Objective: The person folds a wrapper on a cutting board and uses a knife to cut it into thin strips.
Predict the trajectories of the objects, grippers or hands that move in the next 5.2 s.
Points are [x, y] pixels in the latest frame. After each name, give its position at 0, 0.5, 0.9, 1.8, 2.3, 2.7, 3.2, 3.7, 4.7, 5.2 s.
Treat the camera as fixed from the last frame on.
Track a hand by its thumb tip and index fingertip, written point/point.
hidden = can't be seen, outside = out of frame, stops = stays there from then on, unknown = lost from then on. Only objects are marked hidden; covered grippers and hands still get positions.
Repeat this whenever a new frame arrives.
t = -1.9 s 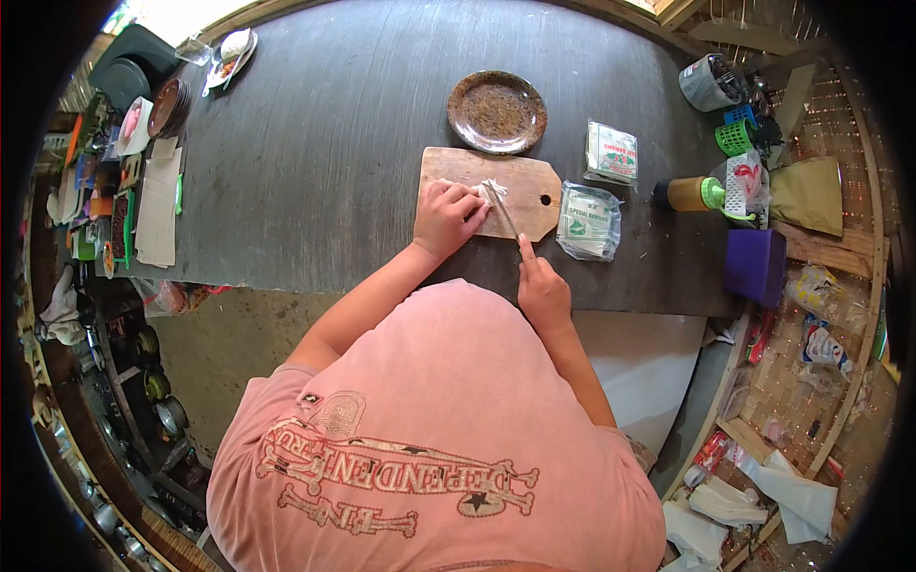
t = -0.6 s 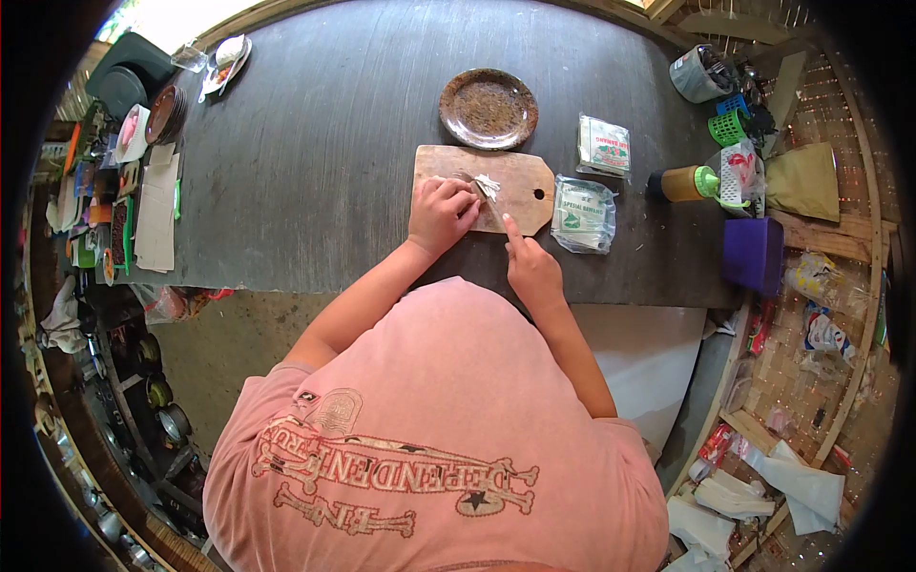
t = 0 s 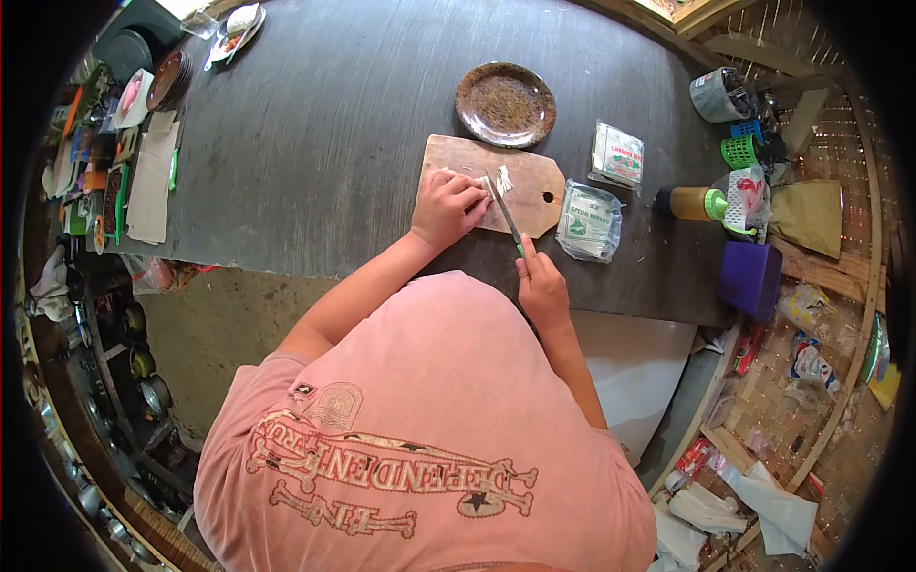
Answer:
green-handled knife: [508, 219] [506, 219] [505, 218] [502, 213] [517, 236] [523, 224] [509, 226] stops
right hand: [517, 258]/[523, 229] [515, 259]/[519, 229] [514, 260]/[518, 229] [508, 258]/[513, 227] [511, 272]/[527, 246] [520, 271]/[533, 244] [521, 269]/[524, 239] [524, 265]/[526, 233] stops

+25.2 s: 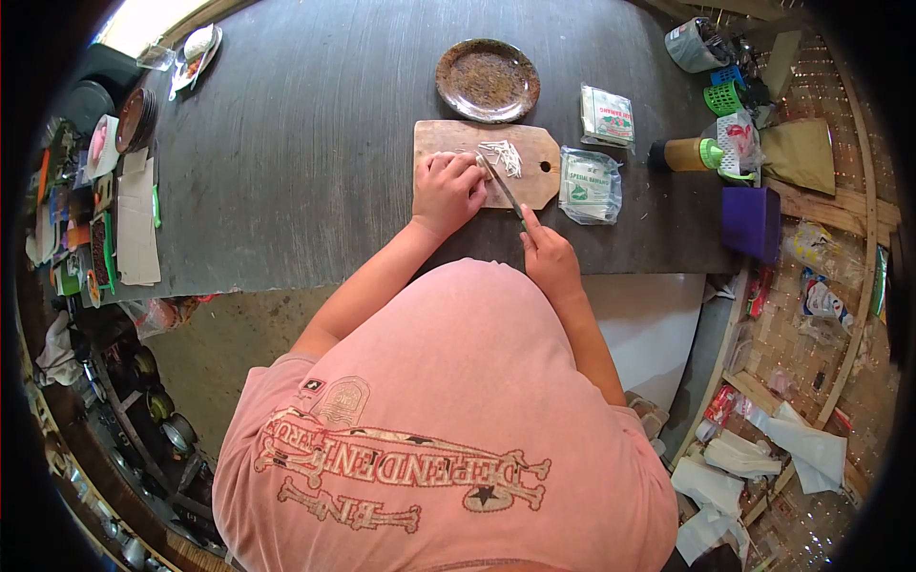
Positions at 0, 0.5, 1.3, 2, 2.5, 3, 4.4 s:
green-handled knife: [508, 196] [510, 197] [507, 194] [509, 197] [509, 196] [510, 196] [529, 187]
right hand: [523, 233]/[523, 201] [522, 233]/[520, 199] [521, 233]/[521, 200] [521, 233]/[520, 200] [522, 232]/[522, 200] [522, 232]/[520, 199] [537, 230]/[541, 196]

